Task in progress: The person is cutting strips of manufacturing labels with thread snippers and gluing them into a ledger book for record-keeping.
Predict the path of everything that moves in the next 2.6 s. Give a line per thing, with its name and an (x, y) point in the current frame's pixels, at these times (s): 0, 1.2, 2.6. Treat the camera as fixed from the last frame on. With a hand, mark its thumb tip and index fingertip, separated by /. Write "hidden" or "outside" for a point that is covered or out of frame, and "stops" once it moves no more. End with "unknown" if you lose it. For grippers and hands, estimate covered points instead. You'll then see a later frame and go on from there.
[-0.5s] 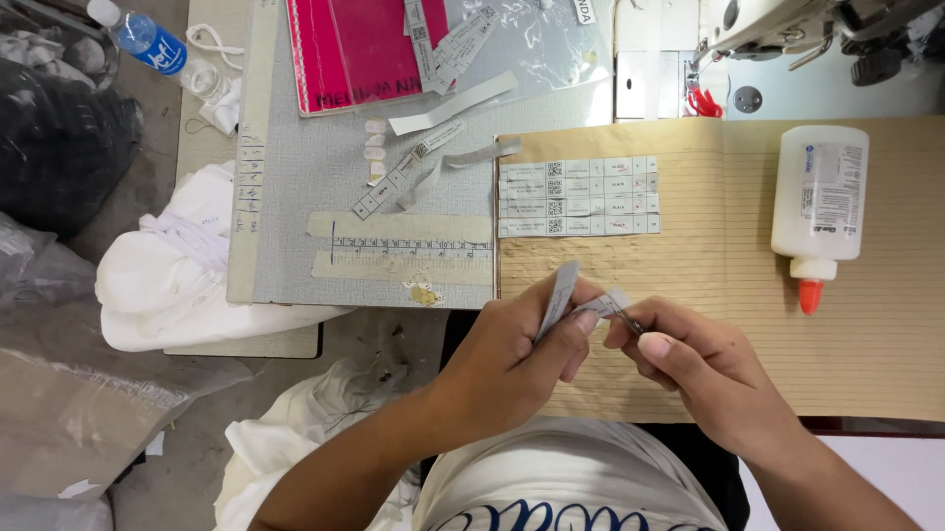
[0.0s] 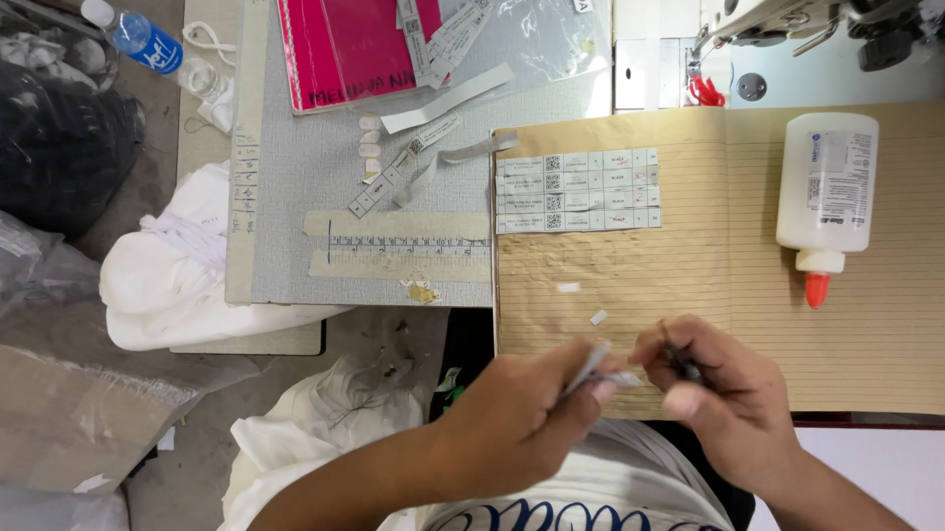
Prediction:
bunch of white label strips: (596, 372) (610, 322) (613, 339)
black thread snippers: (681, 360) (723, 317) (651, 333)
left hand: (602, 385)/(612, 367) (588, 335)/(589, 361) (596, 349)/(596, 386)
right hand: (661, 382)/(640, 360) (678, 331)/(673, 326) (671, 330)/(634, 342)

